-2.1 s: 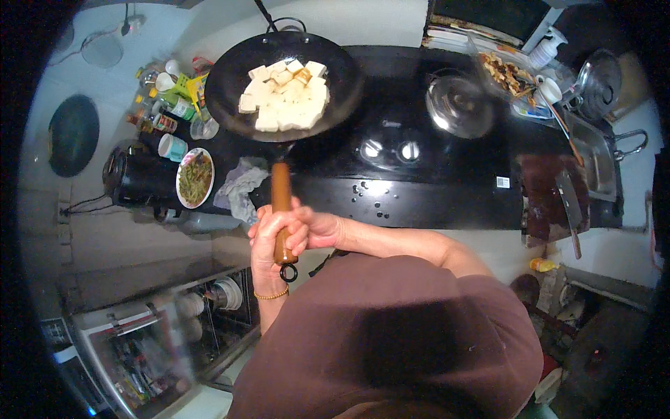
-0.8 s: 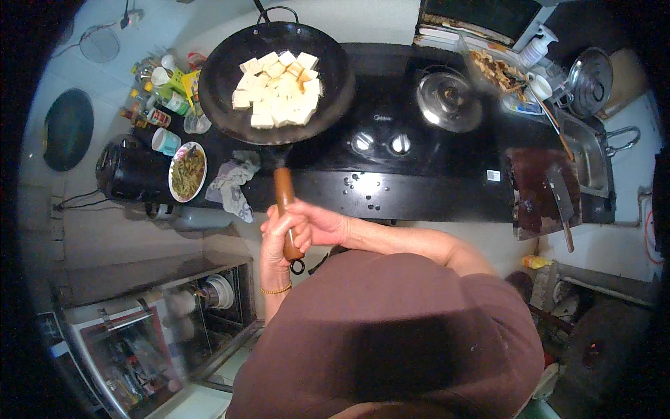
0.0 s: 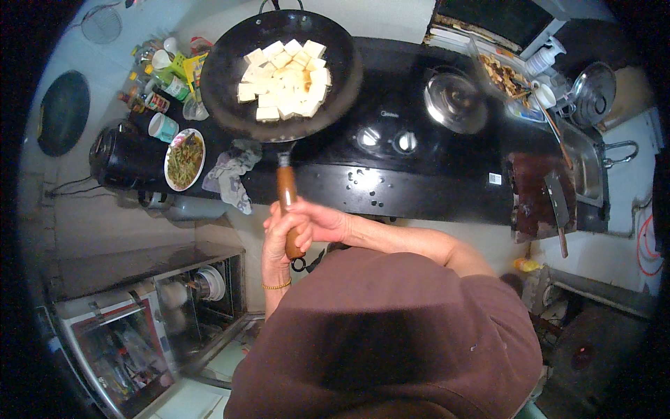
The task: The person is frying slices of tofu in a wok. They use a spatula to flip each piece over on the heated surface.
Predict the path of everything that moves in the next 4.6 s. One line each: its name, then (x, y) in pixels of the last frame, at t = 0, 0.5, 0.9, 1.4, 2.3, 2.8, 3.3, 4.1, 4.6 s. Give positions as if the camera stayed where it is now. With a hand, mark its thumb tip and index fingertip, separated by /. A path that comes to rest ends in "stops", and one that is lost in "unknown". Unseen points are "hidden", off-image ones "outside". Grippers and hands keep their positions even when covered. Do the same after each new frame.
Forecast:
left hand: (299, 215)/(301, 203) (309, 212)/(304, 203) (311, 211)/(310, 205) (309, 212)/(308, 205) (310, 213)/(309, 208) (319, 210)/(317, 204) (340, 196)/(336, 201) (346, 193)/(341, 199) (333, 201)/(329, 201)
right hand: (290, 202)/(273, 212) (300, 202)/(280, 211) (302, 202)/(282, 210) (300, 202)/(281, 211) (300, 206)/(282, 212) (310, 201)/(290, 211) (330, 190)/(306, 204) (335, 188)/(313, 202) (325, 193)/(303, 206)

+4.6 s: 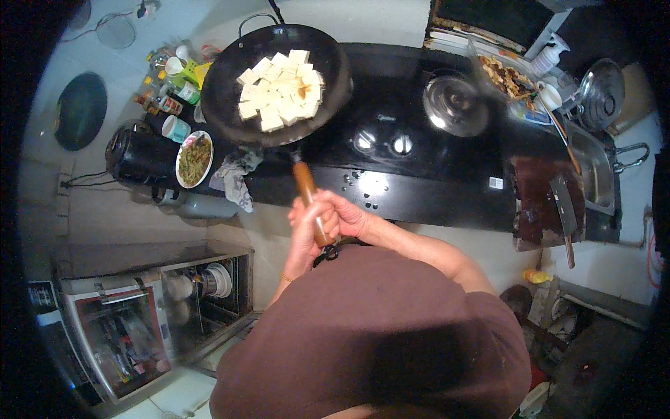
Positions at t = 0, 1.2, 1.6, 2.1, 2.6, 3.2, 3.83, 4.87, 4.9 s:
black wok with wooden handle: (276, 86) (294, 74) (310, 75) (319, 73) stops
left hand: (324, 201)/(321, 200) (202, 171)/(204, 162) (202, 136)/(206, 124) (214, 122)/(214, 108) (213, 119)/(215, 106) (213, 122)/(214, 108) stops
right hand: (316, 193)/(296, 205) (288, 219)/(279, 223) (287, 213)/(280, 216) (288, 209)/(282, 211) (287, 210)/(282, 212) (293, 210)/(287, 212) (314, 223)/(317, 222) (319, 220)/(320, 220) (319, 220)/(320, 220)

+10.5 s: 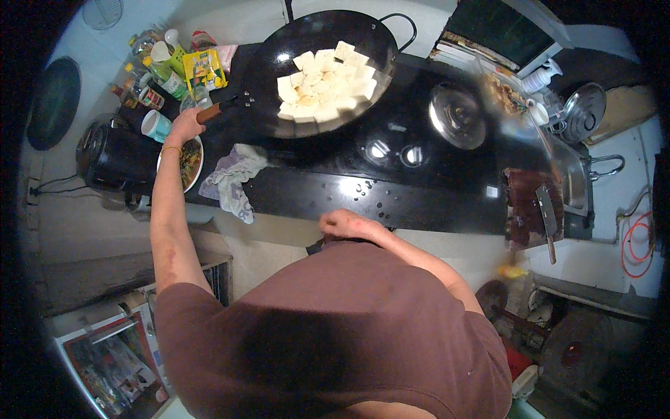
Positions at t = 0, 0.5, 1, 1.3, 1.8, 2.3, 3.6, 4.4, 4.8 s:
black wok with wooden handle: (320, 74) (320, 74) (305, 74) (302, 75) (319, 69) (349, 54) (333, 61) (320, 66) (321, 66)
metal spatula with wooden handle: hidden (547, 147) (547, 147) (547, 147) (547, 147) (547, 147) (552, 148) (375, 36) (353, 36)
left hand: (203, 128)/(203, 112) (200, 135)/(198, 126) (230, 192)/(221, 187) (270, 209)/(259, 201) (348, 188)/(341, 184) (384, 158)/(381, 160) (394, 168)/(383, 168) (395, 172)/(386, 180) (390, 171)/(382, 178)
right hand: (323, 226)/(324, 228) (322, 227)/(323, 228) (322, 232)/(324, 230) (322, 237)/(326, 235) (336, 238)/(336, 235) (460, 171)/(451, 175) (566, 179)/(562, 175) outside outside

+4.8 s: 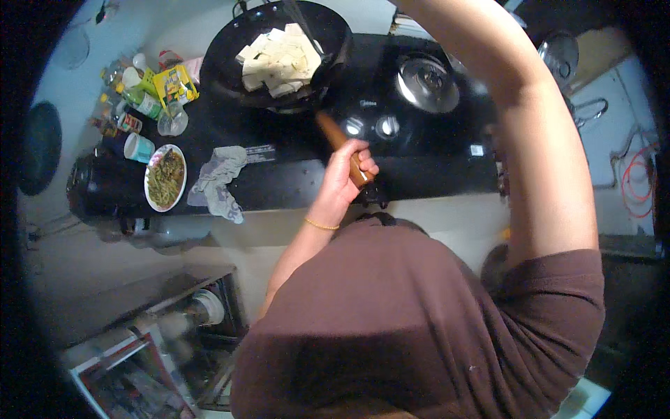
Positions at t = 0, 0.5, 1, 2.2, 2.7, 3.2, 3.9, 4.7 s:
black wok with wooden handle: (276, 56) (290, 53) (290, 53) (282, 53) (288, 55) (289, 59) (289, 55) (261, 67)
metal spatula with wooden handle: (299, 21) (274, 16) (267, 16) (332, 5) (325, 9) outside outside (306, 1)
left hand: (363, 142)/(356, 150) (356, 141)/(350, 149) (355, 142)/(347, 152) (325, 160)/(317, 170) (226, 170)/(230, 179) (227, 177)/(232, 184) (223, 182)/(230, 185) (148, 163)/(148, 146)

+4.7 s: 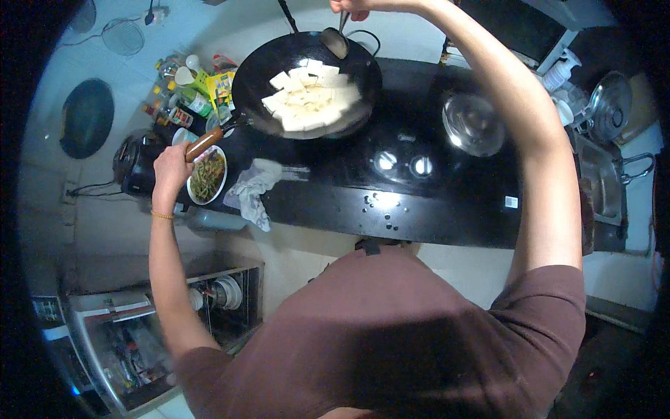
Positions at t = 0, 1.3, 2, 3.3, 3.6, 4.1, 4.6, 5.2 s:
black wok with wooden handle: (307, 86) (296, 96) (275, 108) (253, 123) (280, 98) (302, 88) (286, 89) (261, 103)
metal spatula with wooden handle: (339, 27) (324, 28) (346, 27) outside (370, 11) (358, 32) (322, 30) outside
left hand: (189, 161)/(191, 146) (175, 151)/(179, 128) (173, 105)/(173, 96) (178, 107)/(179, 94) (177, 106)/(178, 88) (189, 111)/(188, 92) (182, 110)/(182, 92) (180, 113)/(178, 99)
right hand: (342, 6)/(342, 7) (289, 24)/(285, 17) (316, 11)/(317, 10) outside outside (332, 6)/(331, 5) (285, 20)/(282, 15) (276, 13)/(272, 17)

